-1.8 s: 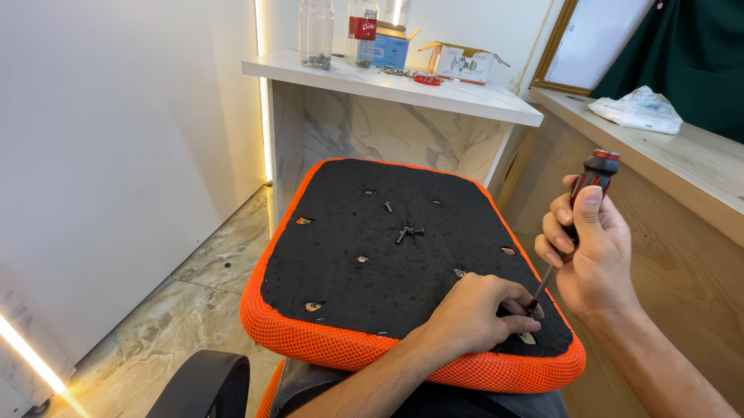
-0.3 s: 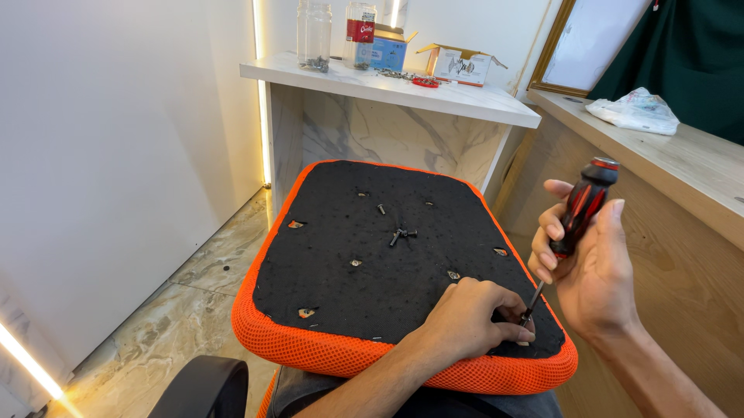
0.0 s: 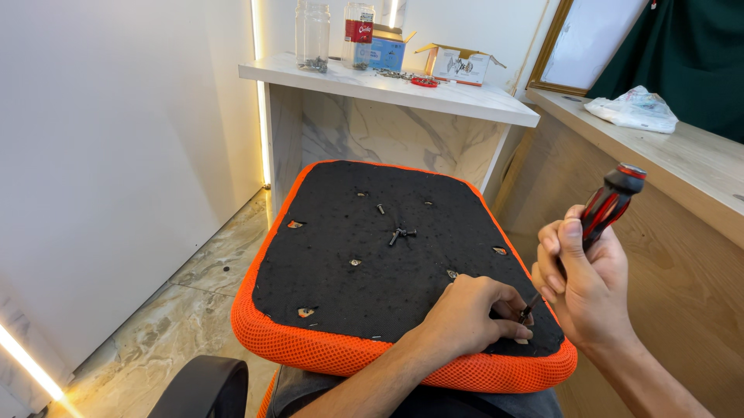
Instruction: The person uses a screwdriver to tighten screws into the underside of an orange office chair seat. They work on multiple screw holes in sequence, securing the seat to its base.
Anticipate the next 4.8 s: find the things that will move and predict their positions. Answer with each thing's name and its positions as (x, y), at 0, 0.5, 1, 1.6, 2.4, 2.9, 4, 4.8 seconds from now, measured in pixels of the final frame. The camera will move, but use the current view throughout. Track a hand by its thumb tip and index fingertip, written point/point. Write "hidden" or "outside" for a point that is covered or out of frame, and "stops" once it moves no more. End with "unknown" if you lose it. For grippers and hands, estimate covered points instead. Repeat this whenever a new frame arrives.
red and black screwdriver: (578, 240) (574, 234) (570, 232) (571, 234) (573, 234) (563, 236) stops
left hand: (527, 336)/(521, 315) (532, 333)/(522, 313) (527, 332)/(524, 313) (508, 326)/(528, 304) (505, 322)/(483, 286) (505, 326)/(482, 292) stops
right hand: (577, 217)/(561, 222) (600, 214)/(565, 207) (578, 216)/(556, 208) (616, 216)/(554, 207) (610, 215)/(554, 206) (594, 219)/(545, 213) (597, 216)/(547, 210) (601, 217)/(548, 214)

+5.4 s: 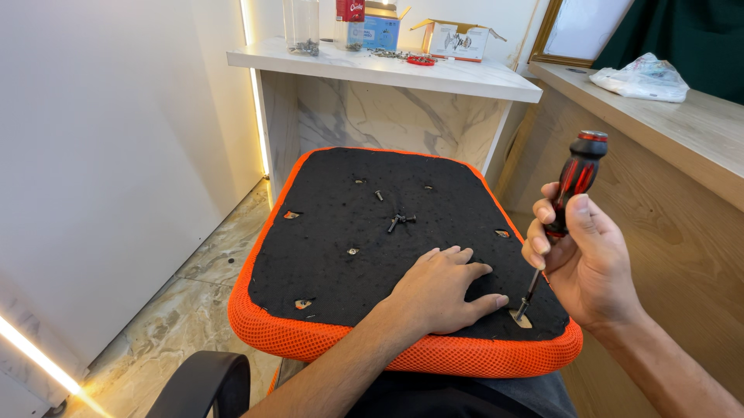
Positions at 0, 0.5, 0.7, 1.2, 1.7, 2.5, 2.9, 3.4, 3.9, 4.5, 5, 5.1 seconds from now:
right hand: (586, 197)/(550, 194) (579, 200)/(547, 198) (601, 194)/(539, 190) (581, 196)/(541, 195) (571, 195)/(548, 194) (570, 194)/(544, 194) (566, 193)/(550, 192) (576, 191)/(542, 196) (595, 192)/(533, 191) (577, 193)/(547, 192) (578, 194)/(543, 194) (583, 192)/(528, 193)

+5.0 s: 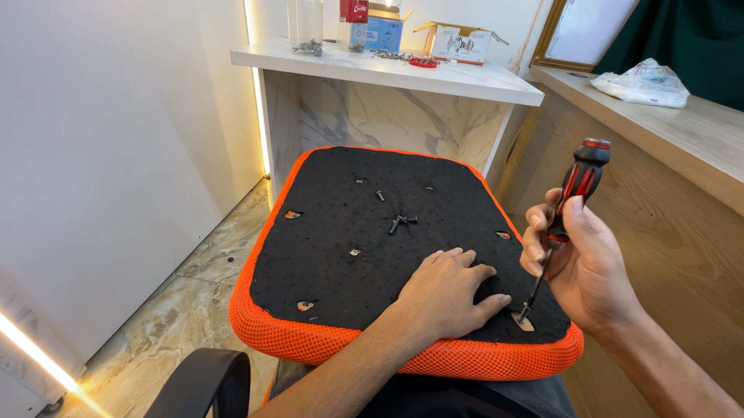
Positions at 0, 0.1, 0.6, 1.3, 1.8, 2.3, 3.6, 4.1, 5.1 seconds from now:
red and black screwdriver: (564, 222) (554, 220) (557, 220) (559, 220) (554, 220) (548, 220) (553, 220) (557, 221) (570, 224)
right hand: (581, 197)/(547, 197) (588, 196)/(532, 196) (589, 195)/(541, 199) (560, 206)/(541, 199) (578, 201)/(534, 193) (563, 205)/(531, 203) (581, 194)/(536, 196) (571, 200)/(544, 199) (578, 197)/(550, 202)

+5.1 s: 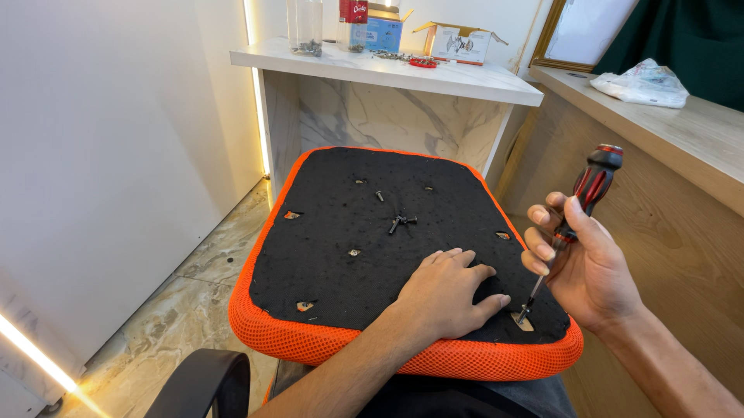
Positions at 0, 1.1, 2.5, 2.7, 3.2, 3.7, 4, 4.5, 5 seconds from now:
red and black screwdriver: (570, 224) (547, 222) (562, 223) (558, 224) (554, 223) (563, 224) (555, 223) stops
left hand: (505, 303)/(487, 276) (506, 304)/(487, 275) (506, 304)/(487, 276) (506, 303)/(488, 275) (505, 303)/(487, 276) (504, 303)/(485, 276) (504, 300)/(476, 264) stops
right hand: (578, 197)/(550, 203) (580, 208)/(528, 195) (583, 197)/(551, 198) (592, 196)/(546, 197) (584, 198)/(537, 195) (608, 191)/(543, 193) (586, 196)/(541, 199) (578, 200)/(546, 200) (577, 201)/(542, 197)

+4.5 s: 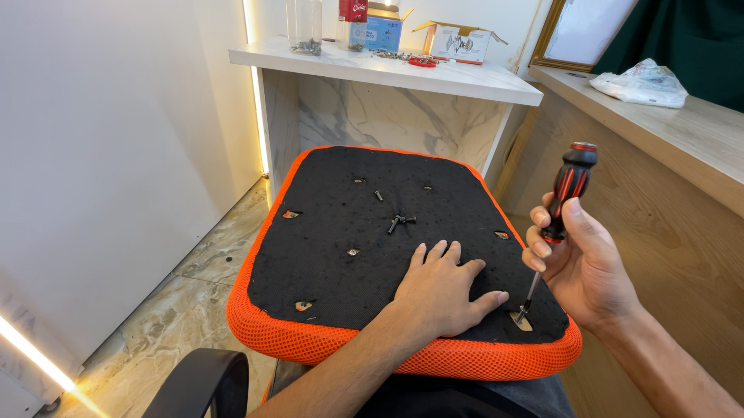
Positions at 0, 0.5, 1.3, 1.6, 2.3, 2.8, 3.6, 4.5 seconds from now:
red and black screwdriver: (556, 223) (554, 222) (558, 225) (561, 224) (557, 226) (559, 234) (558, 243) (566, 246)
small black screw: (522, 313) (521, 314) (520, 314) (521, 313) (519, 313) (523, 321) (520, 331) (520, 329)
left hand: (504, 301)/(478, 267) (504, 301)/(479, 266) (502, 299)/(477, 266) (502, 298)/(479, 265) (501, 303)/(481, 271) (506, 340)/(510, 321) (503, 351)/(513, 324) (503, 349)/(513, 323)
right hand: (578, 199)/(546, 199) (577, 200)/(542, 196) (599, 198)/(542, 198) (580, 195)/(550, 202) (590, 194)/(541, 197) (585, 198)/(546, 198) (568, 218)/(546, 213) (576, 220)/(556, 217)

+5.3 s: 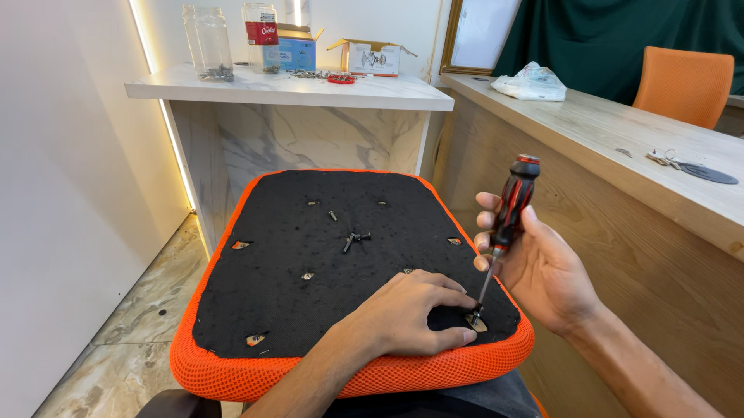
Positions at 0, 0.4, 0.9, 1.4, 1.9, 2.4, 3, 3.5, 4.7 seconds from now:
left hand: (467, 341)/(468, 310) (471, 336)/(467, 310) (472, 331)/(465, 308) (482, 321)/(468, 308) (488, 323)/(463, 311) (486, 319)/(475, 307) stops
right hand: (532, 209)/(484, 203) (528, 207)/(479, 206) (528, 204)/(478, 204) (521, 207)/(477, 208) (532, 205)/(476, 206) (528, 210)/(485, 208) (517, 211)/(478, 212) (525, 206)/(488, 207) (524, 204)/(481, 202)

